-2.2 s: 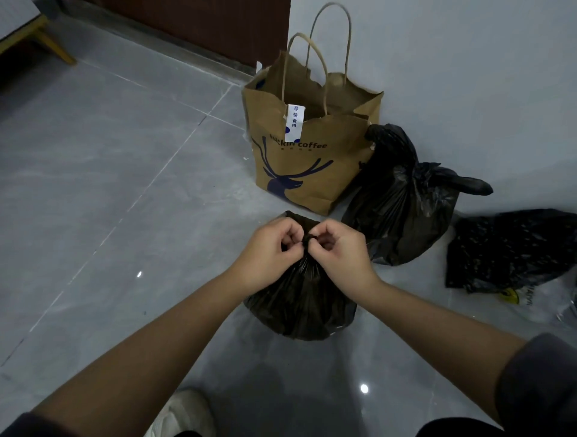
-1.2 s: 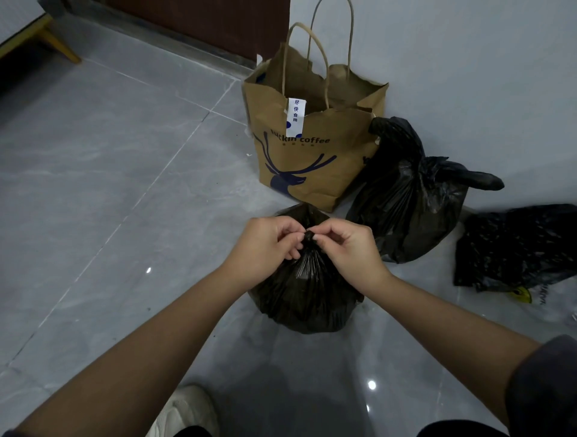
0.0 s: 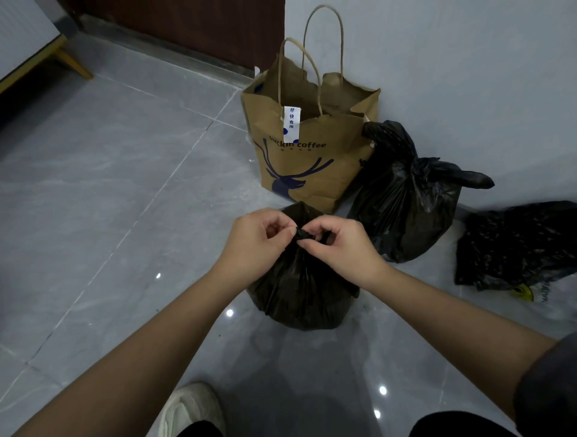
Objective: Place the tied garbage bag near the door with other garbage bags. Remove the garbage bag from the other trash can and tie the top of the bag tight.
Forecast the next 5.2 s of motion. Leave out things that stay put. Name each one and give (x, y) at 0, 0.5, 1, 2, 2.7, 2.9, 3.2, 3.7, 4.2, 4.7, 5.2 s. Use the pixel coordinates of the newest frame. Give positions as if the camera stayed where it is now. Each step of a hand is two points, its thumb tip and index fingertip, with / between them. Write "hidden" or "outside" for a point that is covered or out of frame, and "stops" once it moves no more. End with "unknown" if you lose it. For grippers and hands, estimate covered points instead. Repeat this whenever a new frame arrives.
black garbage bag with dark contents: (302, 274) (306, 272) (411, 309) (530, 252) (493, 250) (501, 251) stops
left hand: (291, 228)/(298, 231) (308, 217)/(314, 221) (423, 259)/(405, 258) (536, 209)/(526, 209) (473, 250)/(473, 212) (500, 240)/(496, 201) outside unknown
right hand: (299, 243)/(297, 235) (314, 238)/(312, 232) (452, 252)/(453, 251) (559, 200)/(557, 196) (523, 232)/(526, 213) (545, 224)/(546, 204) outside unknown

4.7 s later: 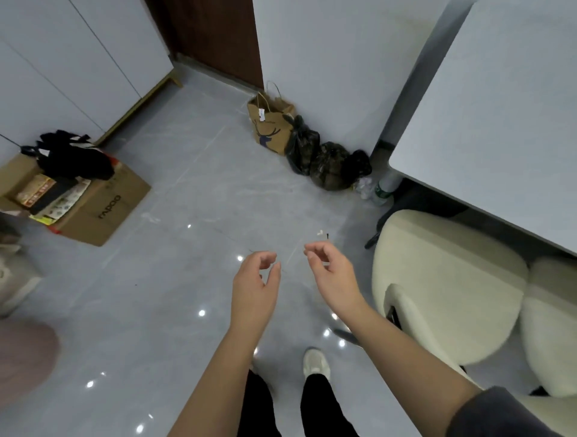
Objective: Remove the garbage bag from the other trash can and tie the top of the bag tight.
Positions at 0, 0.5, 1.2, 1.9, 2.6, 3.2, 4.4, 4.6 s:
left hand: (275, 264)/(276, 256) (336, 397)/(338, 386) outside outside outside outside outside outside
right hand: (310, 253)/(305, 248) (371, 372)/(363, 363) outside outside outside outside outside outside

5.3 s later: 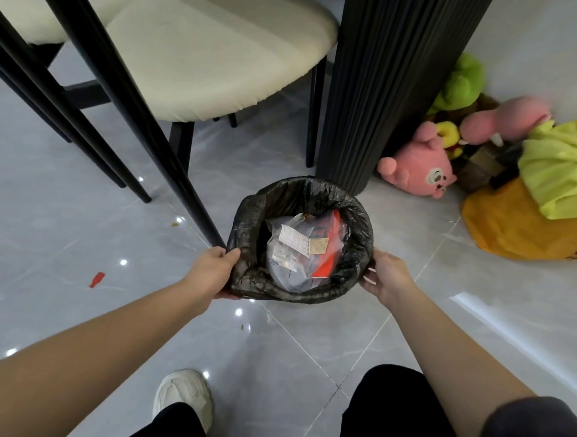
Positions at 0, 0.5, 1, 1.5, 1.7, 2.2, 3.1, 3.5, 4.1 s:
black garbage bag with plastic wrappers: (302, 241) (303, 240) (300, 238) (303, 235) (302, 233) (305, 222) (306, 207) (306, 226) (330, 184)
round beige trash can: (302, 246) (302, 246) (302, 246) (302, 246) (302, 246) (302, 246) (302, 246) (302, 246) (312, 238)
left hand: (239, 249)/(241, 261) (247, 224)/(257, 230) (243, 226)/(249, 235) (218, 240)/(229, 234) (237, 212)/(231, 229) (226, 180)/(220, 184) (256, 132)/(269, 139) (270, 131)/(279, 141) (271, 252)/(266, 256)
right hand: (367, 252)/(361, 254) (352, 280)/(353, 282) (349, 289)/(351, 284) (375, 223)/(384, 225) (364, 224)/(373, 228) (399, 177)/(388, 169) (381, 106)/(362, 98) (286, 153)/(278, 168) (350, 73)/(342, 98)

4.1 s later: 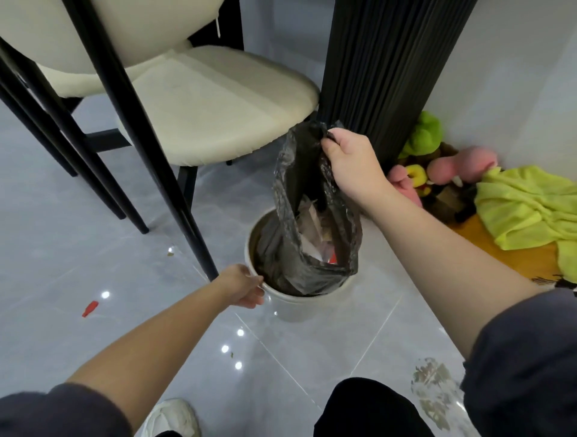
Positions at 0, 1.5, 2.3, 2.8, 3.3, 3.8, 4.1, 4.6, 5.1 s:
black garbage bag with plastic wrappers: (311, 221) (231, 259) (188, 318) (189, 316) (193, 314) (203, 302) (196, 313) (182, 342) (230, 285)
round beige trash can: (298, 266) (348, 233) stops
left hand: (261, 279)/(257, 283) (256, 251)/(206, 201) (177, 253)/(182, 265) (170, 268)/(182, 268) (183, 300)/(180, 289) (187, 276)/(183, 273) (188, 258)/(188, 261) (179, 291)/(173, 296) (199, 293)/(205, 259)
right hand: (324, 140)/(318, 157) (200, 162)/(208, 186) (217, 265)/(230, 281) (182, 277)/(187, 275) (211, 263)/(198, 270) (213, 259)/(209, 273) (199, 297)/(202, 295) (226, 270)/(220, 280) (208, 252)/(213, 264)

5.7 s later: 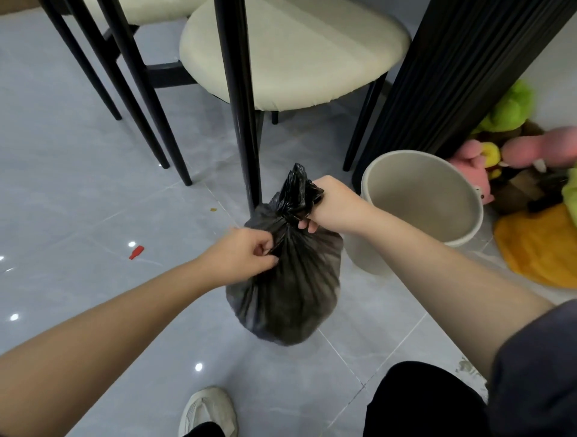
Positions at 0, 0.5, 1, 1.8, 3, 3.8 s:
black garbage bag with plastic wrappers: (287, 270) (297, 254) (286, 250) (280, 271) (289, 262) (219, 197)
left hand: (277, 259)/(261, 259) (284, 245)/(270, 243) (296, 223)/(299, 220) (258, 221)/(259, 218) (252, 235)/(258, 228) (198, 195)/(185, 196)
right hand: (304, 205)/(297, 217) (296, 201)/(293, 213) (286, 199)/(297, 202) (280, 226)/(268, 227) (283, 228)/(292, 241) (218, 172)/(207, 175)

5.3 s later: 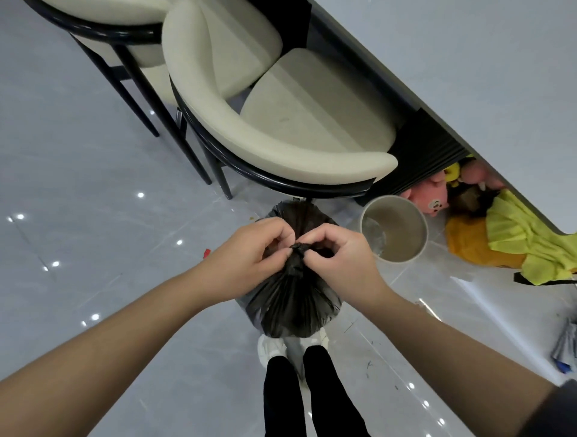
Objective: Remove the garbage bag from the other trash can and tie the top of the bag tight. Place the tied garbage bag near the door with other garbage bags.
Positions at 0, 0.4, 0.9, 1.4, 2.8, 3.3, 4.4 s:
black garbage bag with plastic wrappers: (292, 279) (285, 281) (285, 286) (188, 247) outside outside outside
left hand: (288, 249)/(287, 253) (294, 237)/(294, 236) (267, 234)/(271, 227) (163, 159)/(156, 147) outside outside outside
right hand: (303, 253)/(297, 247) (306, 235)/(296, 221) (294, 235)/(290, 228) (192, 176)/(183, 154) outside outside outside

